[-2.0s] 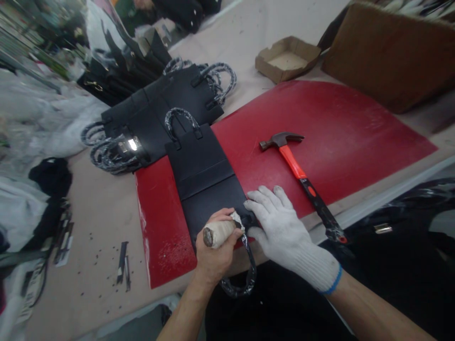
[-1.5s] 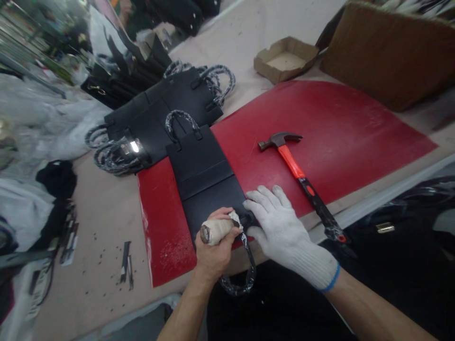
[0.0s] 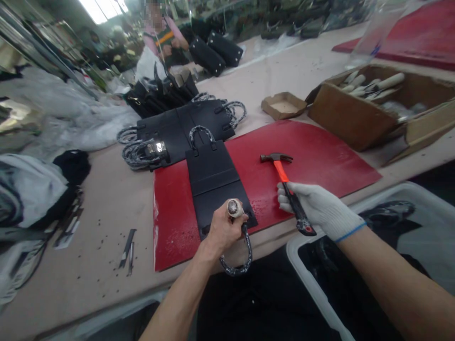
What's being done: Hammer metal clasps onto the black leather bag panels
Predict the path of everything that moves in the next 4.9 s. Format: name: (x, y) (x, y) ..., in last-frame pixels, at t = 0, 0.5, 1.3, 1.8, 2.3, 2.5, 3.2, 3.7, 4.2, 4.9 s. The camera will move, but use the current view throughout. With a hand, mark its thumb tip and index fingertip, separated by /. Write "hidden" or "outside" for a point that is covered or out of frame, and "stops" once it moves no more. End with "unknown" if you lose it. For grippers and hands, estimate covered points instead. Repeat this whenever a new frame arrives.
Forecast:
claw hammer with orange and black handle: (284, 179) (304, 177) (287, 221) (281, 179) (287, 188) stops
punch tool wrapped in white tape: (235, 208) (241, 207) (243, 208) (242, 206) (196, 209) (146, 207) (140, 219) stops
left hand: (245, 216)/(243, 210) (245, 216)/(243, 215) (246, 216)/(245, 214) (246, 216)/(243, 212) (208, 212)/(207, 207) (158, 211)/(154, 213) (193, 226)/(192, 224) (204, 232)/(212, 232) (202, 241)/(213, 235) (203, 239)/(211, 229)
right hand: (285, 187)/(282, 189) (293, 202)/(305, 212) (305, 227)/(310, 230) (273, 202)/(274, 189) (251, 222)/(239, 206) (250, 222)/(239, 206) (245, 215)/(239, 211) (242, 218)/(240, 221) (251, 221)/(239, 225) (240, 224)/(228, 209)

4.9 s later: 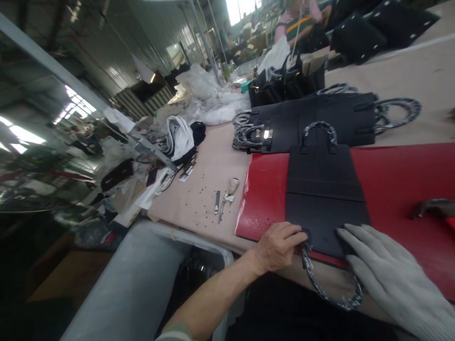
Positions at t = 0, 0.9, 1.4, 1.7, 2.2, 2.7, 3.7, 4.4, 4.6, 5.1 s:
claw hammer with orange and black handle: (446, 216) (446, 216) (446, 216) (446, 216) (446, 216) (446, 216) (446, 216) (446, 216) (446, 216) outside
flat dark metal chisel: (217, 202) (215, 200) (264, 213) (305, 224) (305, 232) (308, 234) (309, 230) (318, 230) stops
left hand: (295, 242)/(307, 238) (220, 205)/(215, 207) (270, 214)/(264, 208) (313, 230)/(312, 226) (312, 234)/(309, 230) (315, 237)/(312, 231) (313, 234)/(317, 231) (320, 235)/(326, 233) stops
right hand: (354, 257)/(340, 231) (351, 256)/(340, 234) (349, 255)/(340, 234) (349, 255)/(340, 234) (350, 256)/(341, 233) (350, 256)/(342, 233) (350, 256)/(342, 233) (356, 259)/(346, 237) (360, 258)/(349, 237) outside

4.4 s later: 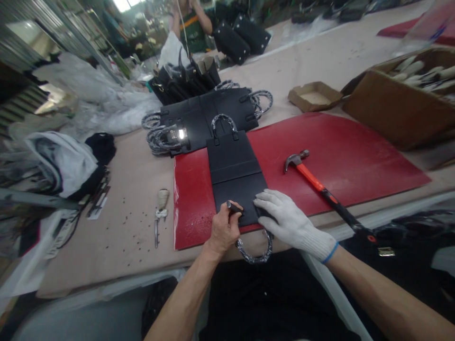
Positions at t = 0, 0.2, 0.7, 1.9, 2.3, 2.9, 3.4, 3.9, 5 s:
claw hammer with orange and black handle: (318, 187) (318, 187) (318, 186) (295, 209) (289, 226) (269, 188) stops
right hand: (262, 216)/(254, 203) (263, 215)/(256, 202) (319, 195)/(324, 183) (298, 216)/(297, 218) (290, 228)/(298, 232) (262, 196)/(271, 196) stops

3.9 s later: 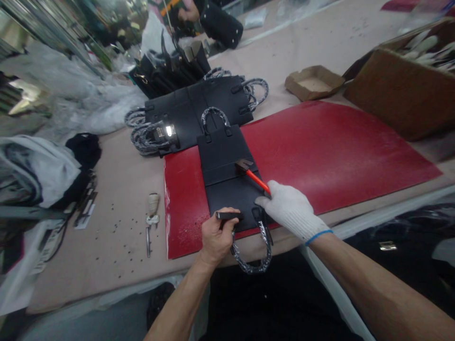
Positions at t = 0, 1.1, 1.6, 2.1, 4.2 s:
claw hammer with orange and black handle: (266, 188) (266, 188) (287, 187) (307, 231) (269, 193)
flat dark metal chisel: (228, 216) (237, 215) (240, 212) (243, 209) hidden
left hand: (234, 216)/(235, 212) (239, 217)/(243, 214) (240, 216)/(245, 214) (241, 216)/(246, 212) (138, 215)/(139, 219)
right hand: (258, 197)/(269, 196) (259, 197)/(269, 196) (285, 201)/(295, 217) (309, 243)/(316, 248) (261, 193)/(273, 200)

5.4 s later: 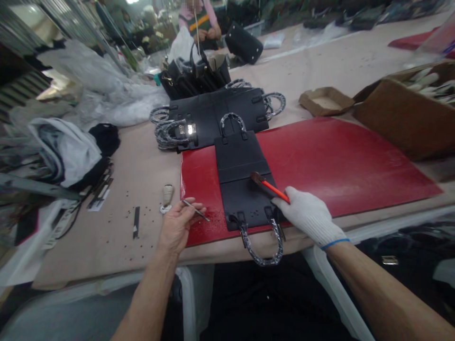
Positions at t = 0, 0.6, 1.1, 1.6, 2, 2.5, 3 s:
claw hammer with orange and black handle: (283, 196) (282, 196) (282, 196) (288, 193) (307, 211) (339, 205) (327, 195)
thin metal hole punch: (196, 210) (243, 203) (247, 205) (254, 210) stops
left hand: (197, 206)/(191, 201) (248, 198)/(242, 200) (249, 202)/(249, 204) (255, 211)/(259, 212) stops
right hand: (274, 198)/(286, 199) (275, 198)/(286, 201) (276, 198)/(286, 200) (283, 197)/(290, 203) (311, 215)/(319, 227) (339, 226)/(346, 236) (332, 203)/(337, 208)

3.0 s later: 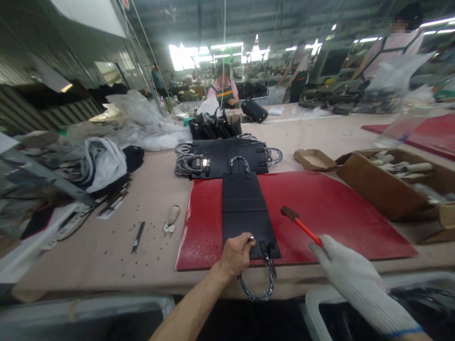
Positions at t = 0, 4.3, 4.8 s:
black leather bag panel with handles: (227, 153) (230, 159) (231, 178)
thin metal hole punch: (252, 239) hidden (151, 239)
left hand: (250, 241)/(255, 244) (197, 172)/(200, 172) (209, 214)/(209, 214)

